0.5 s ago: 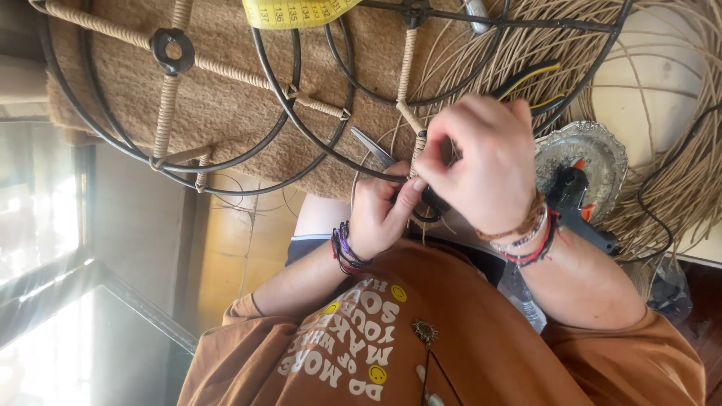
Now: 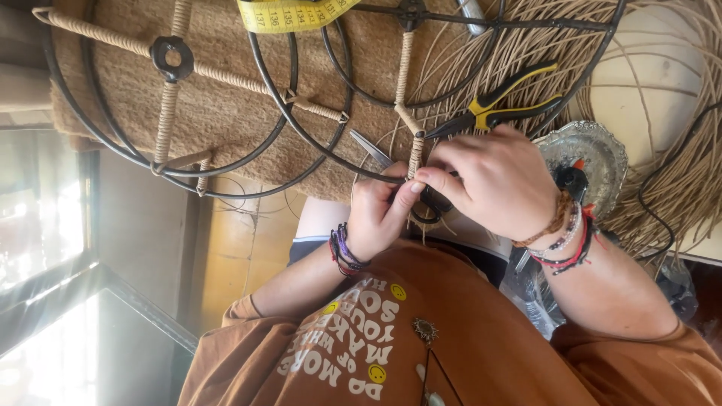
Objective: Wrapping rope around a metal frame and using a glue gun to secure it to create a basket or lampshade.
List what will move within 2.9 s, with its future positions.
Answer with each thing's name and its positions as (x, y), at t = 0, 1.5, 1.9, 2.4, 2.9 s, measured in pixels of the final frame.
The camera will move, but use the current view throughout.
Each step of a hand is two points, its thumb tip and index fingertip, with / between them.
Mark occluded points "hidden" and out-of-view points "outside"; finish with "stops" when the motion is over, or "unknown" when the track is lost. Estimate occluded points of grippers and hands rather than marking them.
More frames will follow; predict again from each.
left hand: (419, 185)/(416, 195) (421, 178)/(417, 205) (419, 178)/(416, 210) (419, 178)/(416, 212) (419, 184)/(414, 203)
right hand: (424, 162)/(447, 168) (410, 163)/(446, 192) (410, 163)/(455, 193) (409, 163)/(456, 193) (412, 168)/(450, 189)

